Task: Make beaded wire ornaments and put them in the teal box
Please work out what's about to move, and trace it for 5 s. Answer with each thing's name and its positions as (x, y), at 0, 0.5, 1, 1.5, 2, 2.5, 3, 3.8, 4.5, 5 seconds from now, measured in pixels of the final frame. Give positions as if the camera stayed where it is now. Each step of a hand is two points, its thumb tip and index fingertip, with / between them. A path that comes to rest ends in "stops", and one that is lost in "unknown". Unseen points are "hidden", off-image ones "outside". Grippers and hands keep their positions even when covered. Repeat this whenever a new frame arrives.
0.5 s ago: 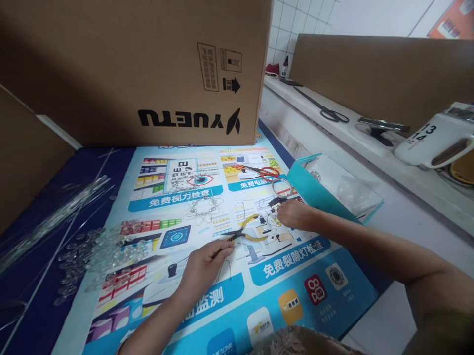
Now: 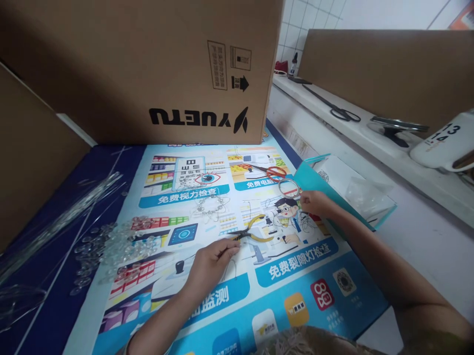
thin beaded wire piece: (236, 250) (238, 251) (234, 248) (233, 251) (233, 251) (234, 252) (234, 252) (240, 261) (239, 254) (241, 255)
teal box: (345, 191) (345, 191) (345, 191) (345, 191) (345, 191) (345, 191) (345, 191) (345, 191) (345, 191) (338, 185)
left hand: (236, 247)/(240, 245) (235, 247)/(241, 245) (232, 245)/(238, 244) (233, 246)/(240, 244) (236, 245)/(241, 243) (235, 246)/(242, 244) (238, 249)/(243, 255) (246, 266)/(243, 267) (241, 253)/(244, 255) (243, 255)/(245, 255)
right hand: (306, 204)/(305, 205) (270, 234)/(269, 233) (241, 244)/(239, 245) (241, 246)/(239, 250) (288, 207)/(289, 207) unknown

